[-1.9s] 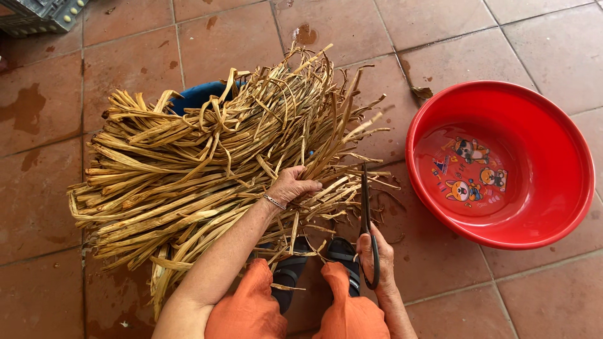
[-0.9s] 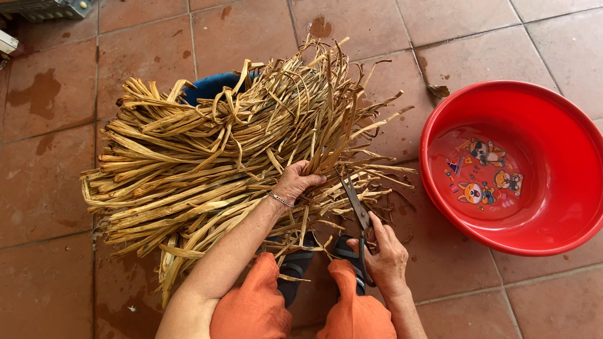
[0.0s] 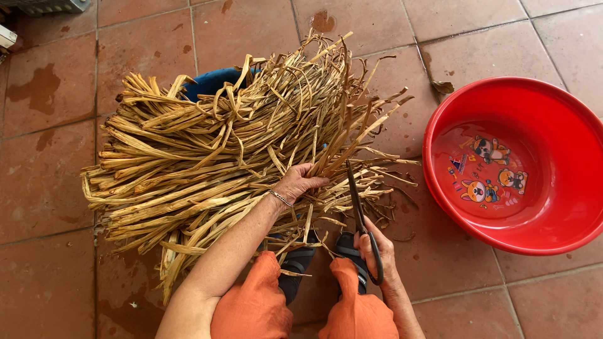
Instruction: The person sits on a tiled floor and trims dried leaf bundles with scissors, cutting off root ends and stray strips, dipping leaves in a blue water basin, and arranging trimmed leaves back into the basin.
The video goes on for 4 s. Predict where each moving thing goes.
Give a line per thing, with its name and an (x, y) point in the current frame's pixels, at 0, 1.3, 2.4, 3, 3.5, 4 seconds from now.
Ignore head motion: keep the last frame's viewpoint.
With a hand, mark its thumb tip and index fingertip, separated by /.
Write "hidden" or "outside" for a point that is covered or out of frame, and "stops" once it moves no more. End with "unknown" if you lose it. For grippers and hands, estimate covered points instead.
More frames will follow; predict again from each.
black scissors: (362, 224) (357, 224) (375, 217) (397, 205) (401, 213) (392, 201)
left hand: (326, 181)/(326, 173) (319, 180)/(319, 167) (322, 184)/(323, 171) (323, 193)/(324, 183) (324, 183)/(326, 181) (327, 191)/(328, 187)
right hand: (363, 234)/(363, 214) (349, 229)/(356, 213) (367, 224)/(368, 211) (407, 219)/(387, 193) (395, 223)/(396, 201) (375, 213)/(399, 195)

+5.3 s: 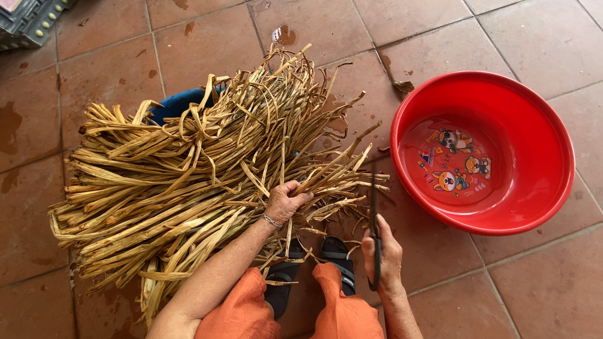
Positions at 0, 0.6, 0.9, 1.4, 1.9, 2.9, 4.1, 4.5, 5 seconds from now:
black scissors: (374, 227) (372, 213) (369, 215) (383, 221) (348, 229) (343, 238) (347, 233) (352, 226) (348, 219)
left hand: (311, 195)/(309, 193) (313, 200)/(308, 197) (313, 203)/(309, 200) (317, 212)/(316, 196) (297, 193)/(305, 190) (298, 194)/(300, 187) (313, 175)/(320, 162) (317, 169)/(319, 167) (322, 169)/(320, 170)
right hand: (365, 235)/(376, 212) (361, 221)/(366, 208) (380, 223)/(363, 208) (386, 221)/(368, 216) (348, 226)/(339, 232) (349, 244)/(338, 233) (354, 231)/(337, 235) (360, 227)/(342, 225) (358, 214)/(337, 222)

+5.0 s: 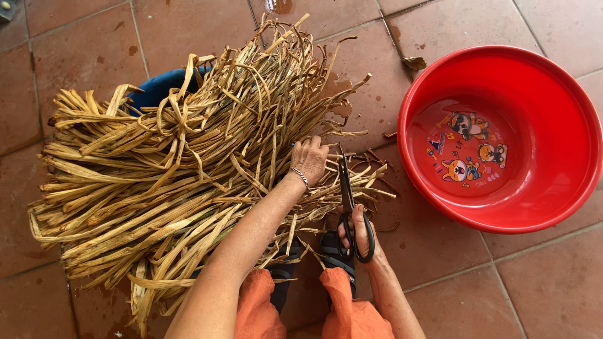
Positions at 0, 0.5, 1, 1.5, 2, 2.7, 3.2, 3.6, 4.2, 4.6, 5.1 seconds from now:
black scissors: (351, 209) (351, 210) (346, 212) (347, 210) (368, 209) (376, 210) (371, 221) (367, 229) (360, 241) (360, 241) hidden
large bundle of dried leaves: (200, 168) (199, 167) (201, 167) (203, 167) (203, 167) (218, 153) (216, 155) (204, 159) (197, 151) (208, 149) (191, 133)
left hand: (323, 155)/(321, 156) (323, 159)/(319, 158) (322, 168)/(322, 165) (249, 160)/(250, 156) (244, 252)/(224, 199) (220, 204)/(213, 179) (210, 183)/(205, 163) (220, 240)/(183, 188) (218, 232)/(172, 191) (192, 212)/(182, 174) (169, 172)/(173, 150)
right hand: (361, 205)/(338, 211) (361, 209)/(339, 214) (347, 211)/(335, 215) (355, 210)/(339, 207) (386, 202)/(362, 199) (382, 217)/(385, 209) (388, 225)/(400, 214) (392, 227)/(407, 210) (307, 190)/(306, 141) (243, 237)/(228, 191) (280, 155)/(257, 125)

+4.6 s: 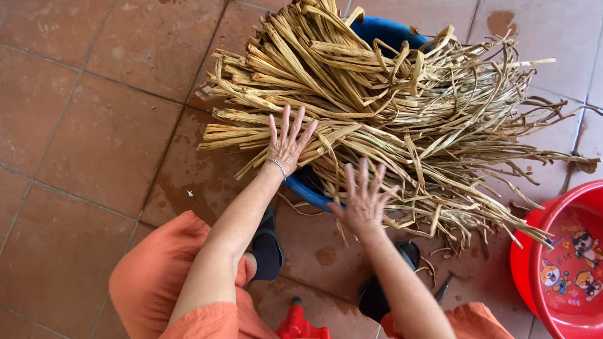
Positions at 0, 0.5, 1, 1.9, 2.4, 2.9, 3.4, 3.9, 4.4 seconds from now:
large bundle of dried leaves: (363, 118) (373, 100) (367, 110) (371, 106) (374, 102) (383, 117) stops
long dried leaf strips: hidden hidden hidden hidden hidden (384, 154) (432, 156) (460, 196) (476, 235)
left hand: (293, 153)/(316, 119) (314, 112)/(337, 99) (312, 177)/(337, 160) (325, 188)/(336, 159) (360, 161)/(359, 158) (368, 171)/(369, 159) (424, 167)/(419, 181) (384, 232)/(378, 243) (355, 269)/(351, 280)
right hand: (328, 206)/(348, 163) (402, 163)/(409, 125) (374, 188)/(373, 162) (388, 191)/(391, 167) (379, 172)/(387, 159) (428, 116)/(408, 110) (486, 105)/(466, 114) (599, 131)/(580, 130) outside

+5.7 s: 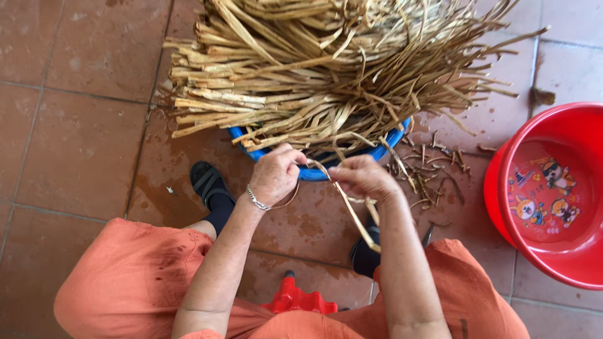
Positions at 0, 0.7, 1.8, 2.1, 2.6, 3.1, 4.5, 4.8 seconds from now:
long dried leaf strips: (337, 186) (338, 143) (385, 145) (405, 147) (416, 127) (388, 60) hidden hidden
left hand: (294, 164)/(304, 162) (275, 191)/(275, 183) (346, 181)/(342, 196) (341, 200)/(338, 216) (326, 196)/(331, 201) (323, 157)/(336, 159) (310, 164)/(320, 160) (288, 156)/(298, 144)
right hand: (333, 166)/(333, 178) (372, 101)/(364, 91) (431, 95)/(424, 98) (486, 73)/(488, 73) (534, 30)/(530, 34) outside (343, 156)/(339, 139) (386, 103)/(390, 89)

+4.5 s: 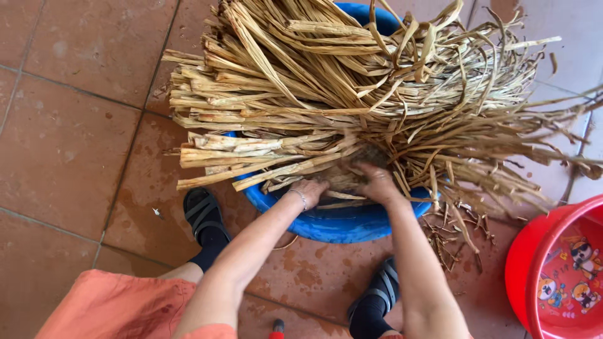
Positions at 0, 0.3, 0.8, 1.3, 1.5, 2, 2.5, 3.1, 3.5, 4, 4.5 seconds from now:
red plastic basin with cartoon print: (563, 275) (563, 275) (563, 275) (579, 298) (565, 319) (555, 298) stops
long dried leaf strips: hidden hidden hidden (434, 253) (546, 338) outside (576, 302) outside outside outside hidden
single pale dried leaf strip: hidden hidden hidden hidden hidden hidden hidden (320, 174) (323, 198) (401, 95) (375, 60)
left hand: (317, 189)/(328, 185) (296, 182)/(308, 170) (307, 191)/(321, 187) (303, 162)/(321, 156) (314, 167)/(343, 156) (454, 302)/(531, 299) (292, 145)/(293, 139) (320, 186)/(311, 187) (280, 251)/(277, 254) (332, 195)/(330, 170) (341, 127)/(346, 100)
right hand: (355, 188)/(352, 168) (416, 146)/(423, 131) (490, 263)/(512, 258) (459, 281)/(468, 276) (433, 272)/(440, 269) outside outside/(597, 312) (438, 221)/(429, 216) (382, 140)/(373, 139) (395, 113)/(377, 109) (347, 141)/(339, 129)

